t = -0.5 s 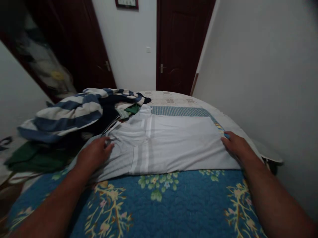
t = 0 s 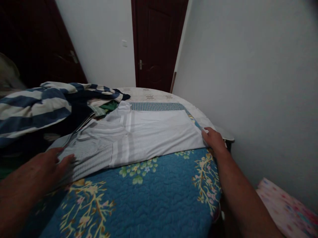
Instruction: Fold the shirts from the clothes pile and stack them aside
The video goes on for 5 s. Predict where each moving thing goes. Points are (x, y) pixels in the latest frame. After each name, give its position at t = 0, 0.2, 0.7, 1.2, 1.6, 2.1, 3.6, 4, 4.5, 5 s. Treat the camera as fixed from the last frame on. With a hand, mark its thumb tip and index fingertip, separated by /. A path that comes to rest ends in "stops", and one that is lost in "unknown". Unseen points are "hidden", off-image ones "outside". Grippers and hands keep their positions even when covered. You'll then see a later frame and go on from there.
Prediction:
light grey striped shirt: (142, 139) (141, 138) (141, 141) (144, 142) (142, 140) (142, 140) (142, 140) (144, 140) (146, 129) (147, 134)
right hand: (202, 131)/(203, 128) (202, 133)/(202, 129) (204, 134)/(204, 133) (207, 136)/(206, 138) (149, 146)/(147, 136) (153, 144)/(155, 133) (193, 132)/(198, 129) (181, 135)/(179, 129) (129, 151)/(125, 150) (124, 142)/(120, 135)

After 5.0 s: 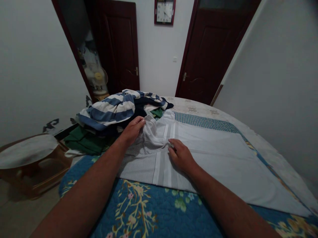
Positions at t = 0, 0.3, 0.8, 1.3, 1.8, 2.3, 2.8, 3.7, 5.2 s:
light grey striped shirt: (191, 149) (195, 145) (194, 147) (198, 149) (199, 153) (199, 153) (201, 156) (202, 157) (197, 158)
left hand: (146, 121)/(146, 124) (147, 120)/(146, 123) (145, 121)/(143, 124) (150, 155)/(151, 156) (128, 157)/(135, 150) (124, 153)/(127, 151) (127, 150)/(130, 148) (138, 154)/(141, 152) (153, 170)/(143, 150)
right hand: (170, 149)/(167, 141) (168, 140)/(170, 129) (164, 131)/(164, 129) (176, 145)/(176, 145) (176, 147)/(177, 143) (181, 152)/(177, 145) (179, 151)/(178, 145) (181, 149)/(178, 145) (162, 161)/(166, 146)

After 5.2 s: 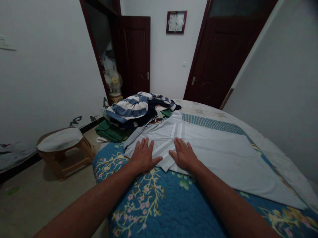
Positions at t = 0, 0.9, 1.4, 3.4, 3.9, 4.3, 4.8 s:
light grey striped shirt: (200, 151) (200, 151) (200, 151) (192, 153) (195, 151) (193, 155) (196, 148)
left hand: (161, 158)/(153, 142) (157, 156)/(148, 141) (155, 156)/(147, 140) unknown
right hand: (169, 151)/(172, 140) (218, 155)/(224, 148) (251, 159)/(259, 155) (240, 136)/(237, 130) (240, 135)/(239, 135) (242, 133)/(242, 133) (243, 134)/(243, 133)

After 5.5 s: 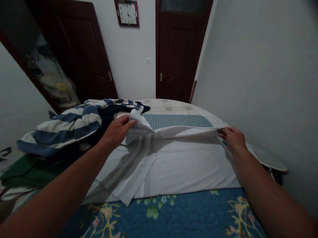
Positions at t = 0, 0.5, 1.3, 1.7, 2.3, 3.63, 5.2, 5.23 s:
light grey striped shirt: (168, 159) (166, 168) (170, 163) (170, 163) (171, 163) (171, 164) (164, 161) (165, 161)
left hand: (138, 122)/(138, 123) (124, 166)/(125, 167) (118, 142)/(115, 137) (119, 146)/(117, 133) (118, 154)/(116, 145) (107, 159)/(107, 160) (118, 163)/(119, 168) (118, 163)/(119, 168)

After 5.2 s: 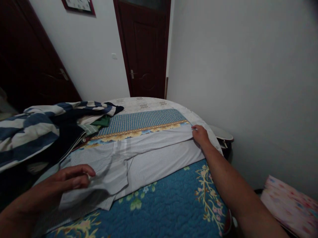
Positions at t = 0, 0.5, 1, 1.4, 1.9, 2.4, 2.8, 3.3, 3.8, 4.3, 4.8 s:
light grey striped shirt: (143, 157) (145, 161) (147, 160) (147, 161) (149, 160) (145, 161) (145, 160) (150, 157) (151, 155) stops
left hand: (88, 174)/(91, 179) (67, 159)/(65, 159) (82, 154)/(82, 150) (80, 155)/(80, 151) (82, 164)/(81, 155) (81, 172)/(86, 168) (81, 176)/(87, 168) (69, 192)/(92, 174) (84, 166)/(90, 161) (78, 168)/(87, 159) (92, 164)/(90, 159)
right hand: (195, 132)/(191, 128) (191, 126)/(193, 125) (187, 127)/(187, 125) (190, 126)/(189, 126) (159, 145)/(155, 139) (128, 184)/(121, 186) (130, 186)/(123, 187) (126, 158)/(127, 161) (128, 153)/(129, 153) (126, 155)/(125, 145) (125, 159)/(123, 151)

